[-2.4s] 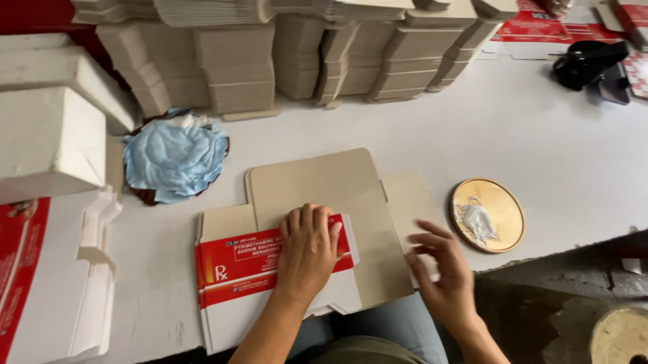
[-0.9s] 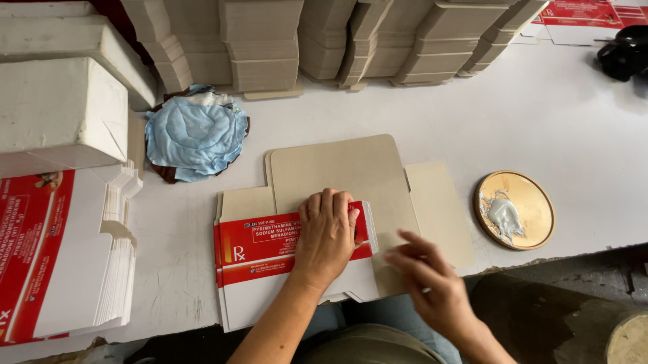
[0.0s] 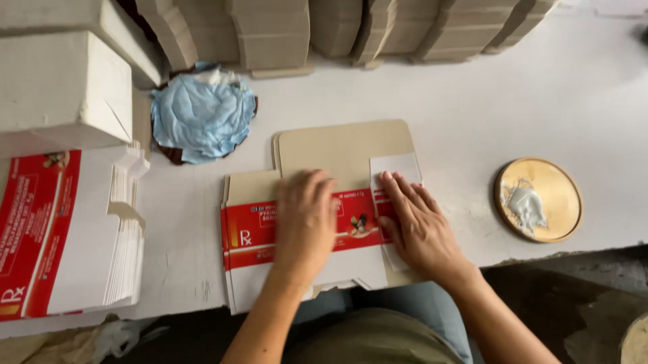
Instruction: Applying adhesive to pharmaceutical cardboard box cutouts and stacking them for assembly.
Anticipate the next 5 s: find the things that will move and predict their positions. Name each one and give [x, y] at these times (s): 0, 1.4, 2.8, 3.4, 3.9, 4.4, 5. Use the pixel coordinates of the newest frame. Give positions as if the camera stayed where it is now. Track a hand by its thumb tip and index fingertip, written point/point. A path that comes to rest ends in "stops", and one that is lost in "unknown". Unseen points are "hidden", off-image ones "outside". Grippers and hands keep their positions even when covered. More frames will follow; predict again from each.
red and white carton blank: [326, 212] [330, 218] [339, 213] hidden hidden hidden hidden
red and white carton blank: hidden hidden outside [334, 225] [339, 214] [345, 215] [338, 217]
left hand: [339, 200]/[331, 183] [278, 146]/[263, 116] [294, 218]/[269, 181] [254, 219]/[232, 178] [299, 233]/[269, 188] [301, 234]/[273, 187] [355, 203]/[344, 194]
right hand: [383, 218]/[387, 177] [389, 219]/[394, 175] outside [380, 298]/[373, 262] [375, 268]/[386, 192] [371, 272]/[389, 192] [393, 220]/[375, 197]

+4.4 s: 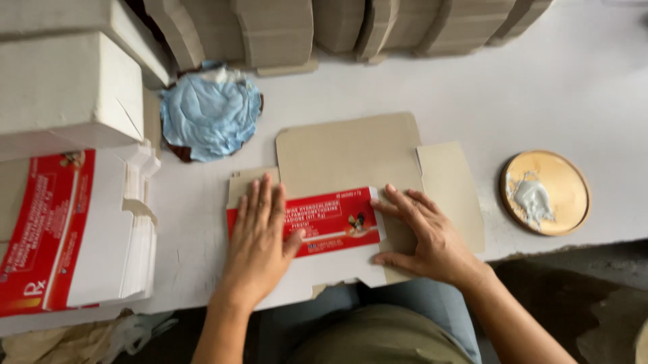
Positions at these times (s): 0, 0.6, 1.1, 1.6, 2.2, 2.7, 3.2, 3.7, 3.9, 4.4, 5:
red and white carton blank: [346, 207] [339, 210] [333, 209] [338, 211] [338, 211] [329, 217] [327, 209] [330, 202] [329, 211] [328, 221] [343, 272]
left hand: [305, 227]/[277, 181] [358, 196]/[347, 187] [360, 194]/[348, 188] [359, 194]/[348, 191] [357, 194]/[348, 191] [353, 197]/[344, 177] [328, 201]/[317, 188] [321, 227]/[301, 201] [320, 231]/[301, 194] [384, 239]/[365, 186] [375, 226]/[354, 174]
right hand: [375, 263]/[391, 184] [396, 212]/[378, 189] [379, 218]/[370, 193] [389, 265]/[379, 239] [406, 267]/[398, 241] [405, 241]/[404, 194] [375, 220]/[382, 175] [358, 254]/[385, 171] [360, 250]/[384, 176] [374, 116]/[386, 33] [405, 237]/[401, 215]

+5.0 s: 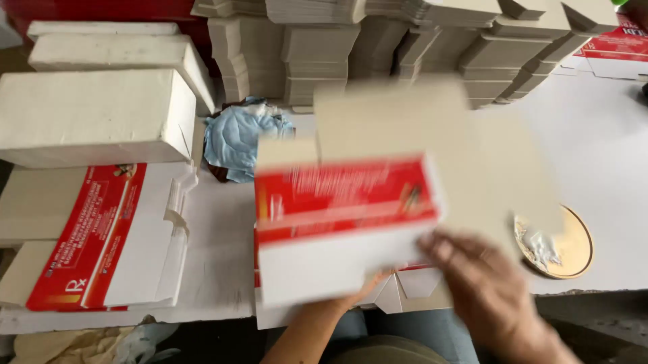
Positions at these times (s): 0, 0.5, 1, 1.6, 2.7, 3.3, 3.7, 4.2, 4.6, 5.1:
red and white carton blank: [395, 187] [374, 238] [375, 233] [370, 242] [367, 242] [373, 239] [374, 241] [373, 240] [374, 239] [361, 245]
left hand: [402, 259]/[384, 210] [266, 208]/[269, 180] [331, 242]/[311, 209] [375, 232]/[374, 211] [393, 230]/[375, 217] [392, 233]/[380, 215] [391, 234]/[380, 215] [391, 232]/[380, 219] [390, 230]/[381, 220] [389, 234]/[380, 211]
right hand: [436, 268]/[440, 244] [404, 268]/[415, 219] [398, 284]/[418, 219] [389, 288]/[417, 220] [517, 273]/[533, 263] [417, 239]/[405, 224] [413, 241]/[400, 221] [427, 294]/[405, 273] [476, 275]/[476, 253] [420, 258]/[425, 214]

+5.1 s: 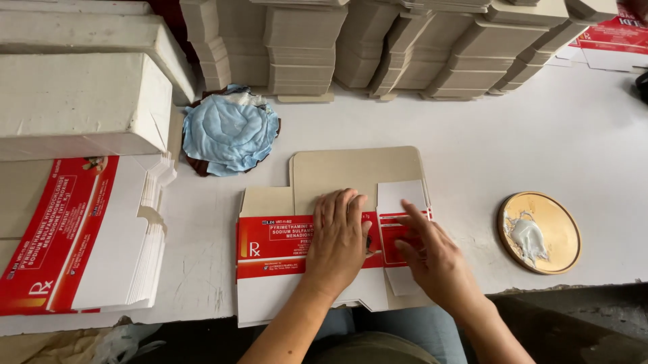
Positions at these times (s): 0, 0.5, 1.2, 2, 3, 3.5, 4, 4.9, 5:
red and white carton blank: [342, 233] [339, 225] [340, 227] [241, 250] hidden hidden hidden hidden hidden
red and white carton blank: hidden hidden outside [361, 228] stops
left hand: [370, 221]/[361, 197] [395, 266]/[380, 201] [392, 269]/[376, 204] [226, 201]/[224, 172] [311, 246]/[295, 203] [371, 218]/[368, 199] [381, 219]/[368, 208] stops
right hand: [402, 245]/[408, 199] [396, 226]/[400, 183] [415, 21]/outside [377, 256]/[384, 210] [383, 287]/[399, 210] [376, 287]/[398, 211] [514, 262]/[537, 234] [444, 248]/[451, 228] [416, 245]/[410, 224]

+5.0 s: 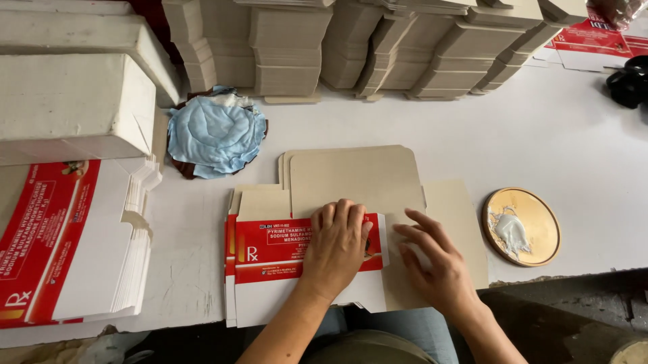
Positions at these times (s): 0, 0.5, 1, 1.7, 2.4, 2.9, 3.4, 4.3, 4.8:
red and white carton blank: [352, 233] [351, 233] [350, 232] [352, 236] [339, 235] [337, 229] [339, 229] [331, 237] [336, 231]
red and white carton blank: hidden hidden hidden hidden hidden hidden hidden outside [373, 13]
left hand: [371, 226]/[360, 212] [370, 225]/[360, 211] [369, 223]/[358, 215] [366, 224]/[362, 207] [367, 226]/[361, 206] [336, 228]/[325, 208] [324, 246]/[304, 198] [385, 266]/[370, 215] [388, 257]/[373, 208]
right hand: [404, 249]/[398, 228] [393, 234]/[381, 215] [407, 285]/[387, 267] [488, 267]/[513, 237] [394, 247]/[403, 207] [386, 247]/[396, 202] [367, 280]/[398, 201] [374, 138]/[401, 60] [421, 61]/[407, 10]

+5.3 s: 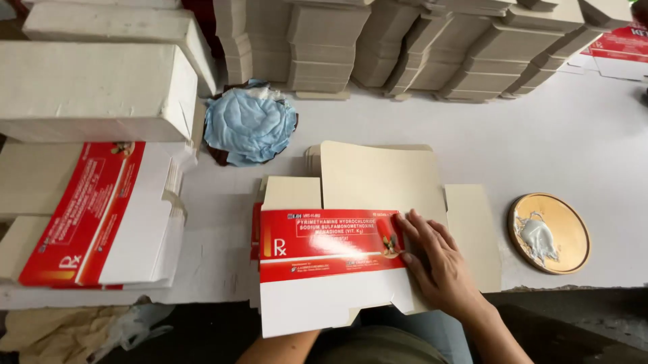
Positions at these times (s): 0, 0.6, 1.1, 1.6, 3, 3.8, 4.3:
left hand: [312, 200]/[303, 168] [323, 238]/[304, 201] [348, 239]/[353, 195] [388, 226]/[374, 214] stops
right hand: [406, 253]/[413, 211] [391, 278]/[413, 213] [387, 282]/[414, 213] [521, 256]/[555, 231] [414, 238]/[400, 216] [430, 295]/[405, 264] [498, 279]/[520, 252]

